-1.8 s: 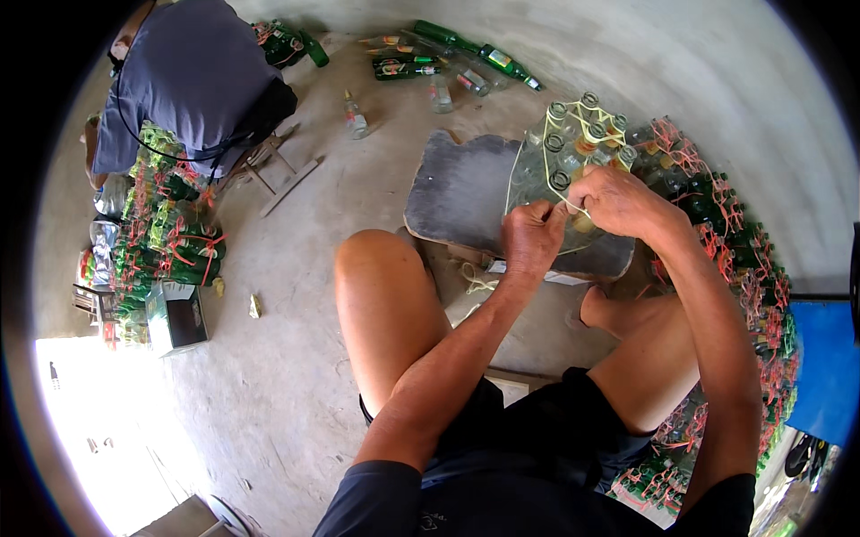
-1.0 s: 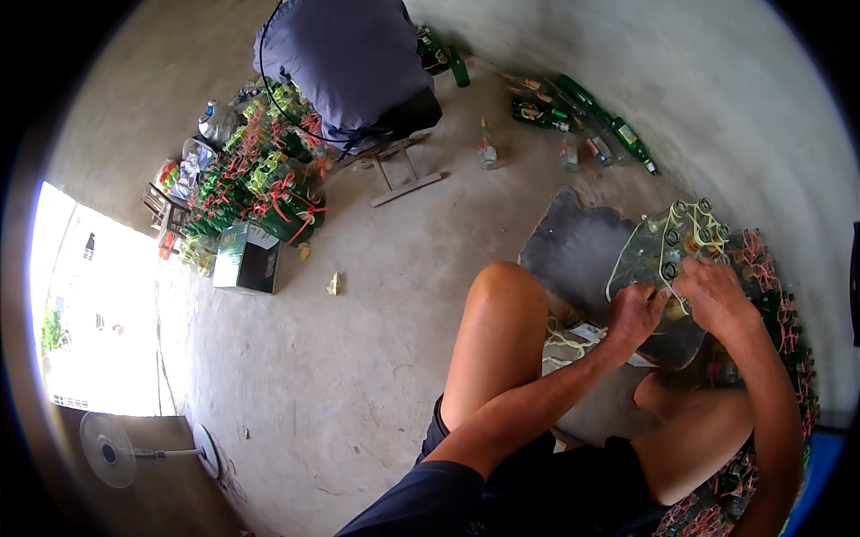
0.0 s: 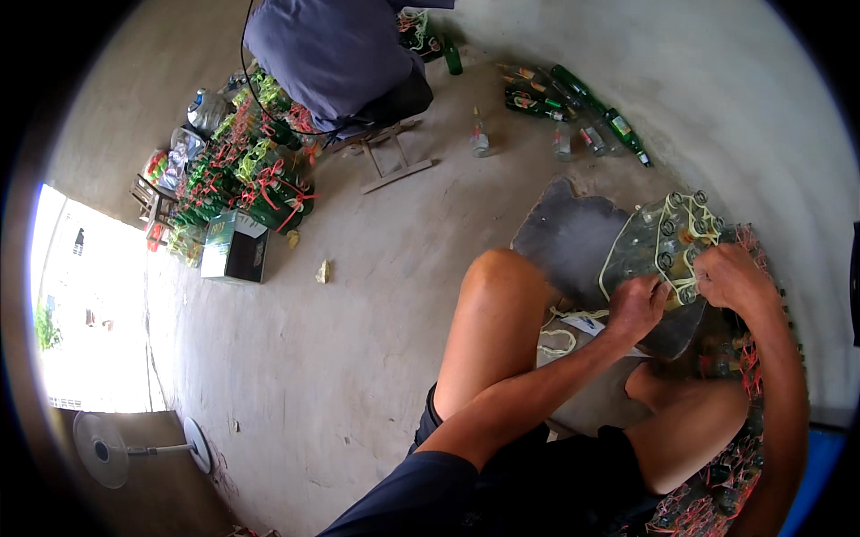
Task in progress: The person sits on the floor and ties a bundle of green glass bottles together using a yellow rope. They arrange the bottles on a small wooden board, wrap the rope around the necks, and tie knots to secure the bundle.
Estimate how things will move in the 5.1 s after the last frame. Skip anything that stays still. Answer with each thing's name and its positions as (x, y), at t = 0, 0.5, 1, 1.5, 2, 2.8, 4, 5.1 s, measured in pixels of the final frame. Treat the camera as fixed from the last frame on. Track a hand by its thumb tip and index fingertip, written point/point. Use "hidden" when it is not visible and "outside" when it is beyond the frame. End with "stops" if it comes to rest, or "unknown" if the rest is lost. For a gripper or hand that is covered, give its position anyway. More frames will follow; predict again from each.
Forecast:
yellow rope: (675, 279) (681, 275) (683, 269) (684, 270) (681, 274) (674, 270) (669, 267) (671, 255)
left hand: (667, 283)/(658, 288) (666, 282)/(662, 284) (667, 282)/(666, 282) (667, 282)/(667, 284) (664, 285)/(665, 291) (657, 283)/(655, 290) (652, 272)/(653, 272) (665, 240)/(655, 233)
right hand: (708, 280)/(711, 278) (709, 276)/(720, 273) (710, 248)/(707, 249) (703, 239)/(695, 240) (703, 244)/(695, 246) (700, 252)/(693, 251) (673, 280)/(682, 277) (671, 282)/(671, 282)

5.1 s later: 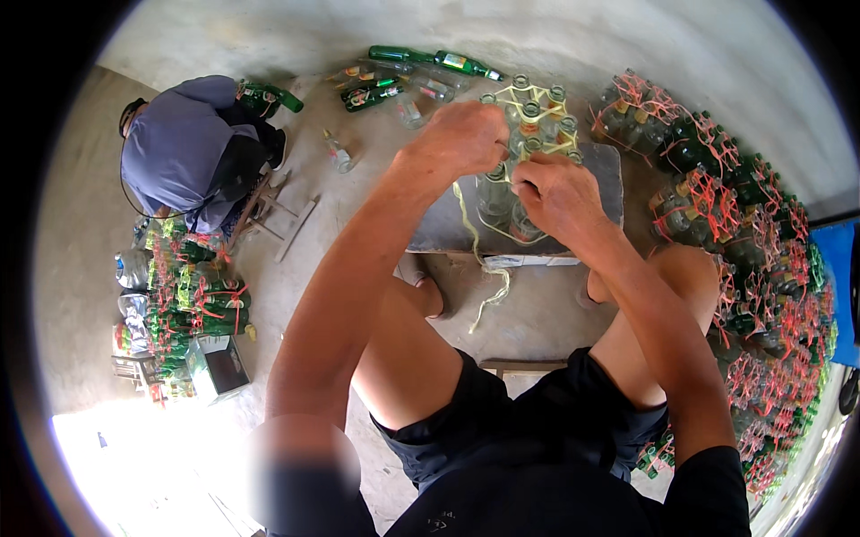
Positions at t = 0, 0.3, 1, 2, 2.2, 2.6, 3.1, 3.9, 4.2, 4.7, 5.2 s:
yellow rope: (511, 161) (505, 160) (502, 175) (514, 175) (513, 173) (516, 174) (523, 166) (522, 162) (528, 156) (525, 153) (524, 150)
left hand: (497, 151)/(484, 151) (489, 156)/(483, 151) (482, 168)/(481, 166) (486, 170)/(494, 168) (485, 172)/(491, 169) (488, 170)/(494, 169) (493, 167)/(498, 166) (499, 162)/(504, 161) stops
right hand: (527, 186)/(525, 187) (526, 185)/(526, 185) (526, 186)/(527, 181) (497, 220)/(506, 192) (419, 446)/(404, 436) (397, 497)/(382, 515) (442, 423)/(437, 423) (558, 187)/(559, 174) (563, 184)/(561, 172) (565, 178)/(565, 161) (560, 177)/(564, 158)

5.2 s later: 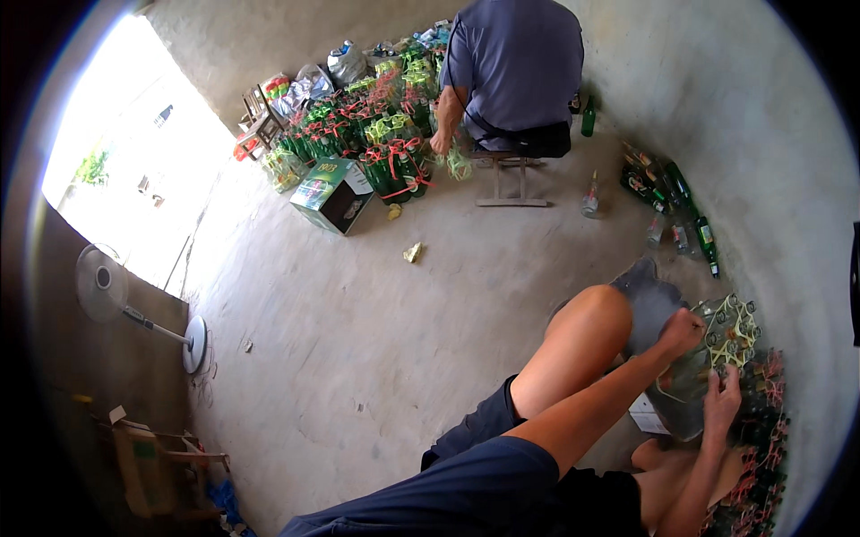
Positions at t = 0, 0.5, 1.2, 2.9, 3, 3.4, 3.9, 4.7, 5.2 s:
yellow rope: (715, 341) (713, 340) (713, 339) (705, 343) stops
left hand: (699, 330)/(702, 330) (700, 331)/(700, 330) (698, 331)/(701, 331) (697, 325)/(697, 325) (698, 325)/(698, 326) (695, 332)/(697, 329) (696, 332)/(696, 332) (697, 330)/(695, 331) (697, 351)/(701, 348)
right hand: (715, 374)/(724, 367) (712, 371)/(722, 365) (713, 371)/(722, 364) (708, 364)/(718, 363) (709, 363)/(718, 362) (702, 369)/(715, 369) (700, 372)/(720, 374) (698, 370)/(703, 386) (712, 382)/(719, 393)

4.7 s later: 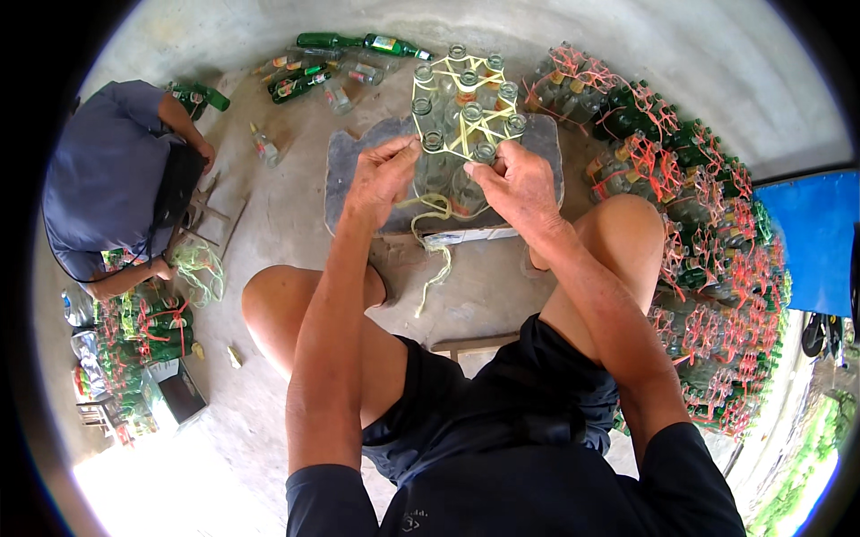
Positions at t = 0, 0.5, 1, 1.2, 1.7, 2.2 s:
bundle of clear glass bottles: (464, 121) (463, 121) (459, 124) (461, 123) (451, 119) (442, 124)
yellow rope: (441, 149) (449, 148) (471, 153) (473, 152) (478, 148) (473, 142)
left hand: (420, 143)/(425, 142) (444, 159)/(448, 148) (472, 168)/(476, 154) (476, 164)/(480, 153) (480, 157)/(485, 149) (474, 153)/(473, 152)
right hand: (470, 170)/(498, 174) (505, 157)/(526, 157) (529, 144)/(547, 138) (532, 145)/(549, 138) (534, 117)/(519, 110) (488, 134)/(483, 137)

